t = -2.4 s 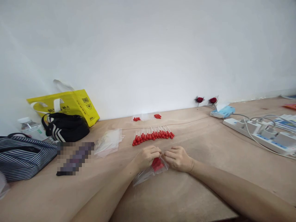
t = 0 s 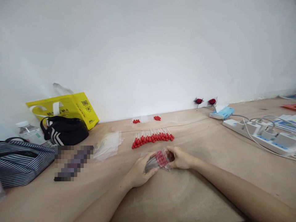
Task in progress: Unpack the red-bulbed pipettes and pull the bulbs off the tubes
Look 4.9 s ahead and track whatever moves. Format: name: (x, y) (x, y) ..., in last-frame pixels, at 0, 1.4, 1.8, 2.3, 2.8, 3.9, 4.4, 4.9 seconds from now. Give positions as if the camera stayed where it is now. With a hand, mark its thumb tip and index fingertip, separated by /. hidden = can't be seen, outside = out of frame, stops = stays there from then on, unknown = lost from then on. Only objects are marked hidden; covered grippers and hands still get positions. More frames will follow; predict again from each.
bunch of red-bulbed pipettes: (161, 161) (177, 152) (179, 152) (185, 147) (180, 131) (176, 133) stops
bunch of red-bulbed pipettes: (157, 158) (155, 158) (155, 158) (155, 158) (155, 157) (154, 158) (156, 159) (161, 162)
right hand: (166, 169)/(165, 159) (184, 155)/(179, 148) (183, 156)/(181, 151) (191, 150)/(192, 146) (178, 133)/(181, 135) (172, 147)/(172, 149) (161, 163)/(159, 154) (162, 168)/(162, 164)

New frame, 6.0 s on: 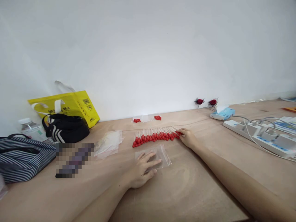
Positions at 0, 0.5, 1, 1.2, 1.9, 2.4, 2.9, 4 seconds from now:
clear zip bag: (158, 158) (153, 159) (112, 140) (110, 143) (119, 140) stops
red pipette bulb: hidden hidden hidden (135, 145) (135, 144) (132, 137) (156, 154) (154, 155)
clear glass pipette tube: hidden hidden hidden hidden (137, 135) (136, 125) (161, 146) (157, 148)
left hand: (156, 170)/(161, 160) (144, 158)/(141, 156) (106, 142)/(101, 140) (103, 146)/(96, 140) (136, 144)/(138, 138) (132, 141)/(133, 138) (149, 156)/(155, 154) (152, 155)/(152, 160)
right hand: (181, 135)/(175, 132) (182, 131)/(180, 130) (181, 132)/(179, 131) (181, 132)/(178, 131) (167, 149)/(165, 151) (168, 148)/(164, 148) (159, 154)/(156, 150) (160, 154)/(160, 157)

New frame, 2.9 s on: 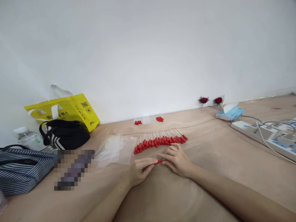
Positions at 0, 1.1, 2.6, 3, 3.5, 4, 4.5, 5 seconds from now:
red pipette bulb: (159, 162) (157, 165) (148, 153) stops
red pipette bulb: hidden (135, 151) hidden (136, 149) (156, 162) (158, 164) (158, 167) (140, 155)
clear glass pipette tube: (165, 160) (160, 160) (164, 153) stops
clear glass pipette tube: hidden hidden hidden (139, 139) (163, 161) (163, 163) (162, 164) (167, 154)
left hand: (152, 165)/(158, 163) (155, 163)/(156, 170) (145, 142)/(143, 145) (140, 144)/(141, 149) (151, 161)/(152, 163) (157, 166)/(160, 163) (152, 167)/(157, 168) (145, 155)/(141, 155)
right hand: (163, 163)/(159, 158) (164, 163)/(164, 166) (173, 152)/(170, 152) (174, 152)/(170, 148) (166, 162)/(164, 160) (165, 164)/(163, 163) (168, 165)/(165, 166) (174, 153)/(167, 151)

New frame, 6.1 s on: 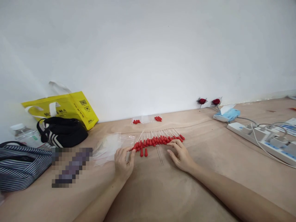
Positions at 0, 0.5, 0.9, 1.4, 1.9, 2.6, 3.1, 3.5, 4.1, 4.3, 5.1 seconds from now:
red pipette bulb: (133, 149) (155, 164) (156, 163) (156, 166) (142, 160) (139, 153) stops
red pipette bulb: hidden hidden hidden hidden (134, 148) (134, 148) (133, 149) (134, 146) (154, 159) (156, 162) (156, 165)
clear glass pipette tube: (140, 138) (162, 162) (162, 163) (161, 165) (164, 153) (159, 154) stops
clear glass pipette tube: hidden hidden hidden hidden hidden hidden hidden (138, 137) (162, 158) (163, 161) (162, 164)
left hand: (133, 149)/(134, 149) (151, 165)/(154, 164) (157, 165)/(158, 164) (155, 165)/(154, 170) (144, 160)/(146, 160) (142, 156)/(139, 153) (139, 146)/(137, 146) (137, 143)/(136, 145) (149, 161)/(150, 161) (152, 165)/(154, 162) (155, 167)/(157, 168)
right hand: (170, 151)/(166, 146) (164, 162)/(164, 162) (164, 162)/(159, 160) (164, 166)/(161, 166) (169, 157)/(163, 154) (163, 157)/(159, 155) (166, 157)/(164, 151) (168, 155)/(165, 151) (165, 163)/(159, 153) (165, 161)/(160, 161) (166, 165)/(160, 166)

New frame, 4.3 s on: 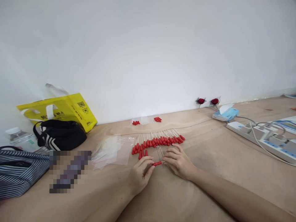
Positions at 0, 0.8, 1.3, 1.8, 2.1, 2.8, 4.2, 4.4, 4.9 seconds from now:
red pipette bulb: (157, 163) (157, 167) (148, 161) (150, 153) (154, 151) stops
red pipette bulb: hidden hidden (134, 151) (134, 151) (135, 147) (138, 140) (158, 167) (157, 166) (144, 161)
clear glass pipette tube: (164, 162) (163, 165) (169, 154) (166, 155) (166, 155) (166, 155) hidden hidden hidden
clear glass pipette tube: hidden hidden hidden hidden hidden (143, 131) (164, 166) (164, 165) (168, 156)
left hand: (153, 167)/(155, 163) (156, 168)/(159, 170) (145, 163)/(149, 159) (151, 155)/(150, 153) (144, 150)/(143, 148) (137, 144)/(137, 144) (156, 167)/(159, 168) (155, 167)/(158, 169) (145, 163)/(148, 162)
right hand: (166, 163)/(161, 162) (167, 166)/(161, 167) (174, 156)/(166, 151) (173, 154)/(165, 151) (166, 159)/(164, 159) (168, 157)/(164, 155) (167, 165)/(163, 165) (167, 164)/(163, 166) (172, 158)/(167, 157)

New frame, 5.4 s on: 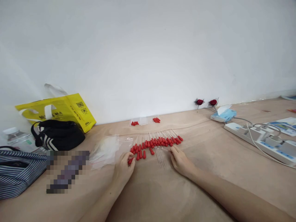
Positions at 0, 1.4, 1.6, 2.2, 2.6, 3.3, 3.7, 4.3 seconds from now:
red pipette bulb: (131, 160) (149, 152) stops
red pipette bulb: (132, 150) (131, 147) (131, 146) (154, 164) (155, 165) (155, 167) stops
clear glass pipette tube: hidden (135, 139) (136, 135) (162, 163) (162, 164) (161, 167) stops
left hand: (132, 158)/(134, 157) (130, 147)/(130, 150) (131, 149)/(131, 150) (151, 167)/(153, 164) (155, 166)/(158, 162) (153, 167)/(157, 170) stops
right hand: (172, 154)/(168, 155) (166, 161)/(162, 159) (168, 156)/(164, 148) (164, 163)/(161, 161) (162, 166)/(161, 166) (164, 167)/(164, 169) (164, 167)/(165, 170) (164, 169)/(165, 172)

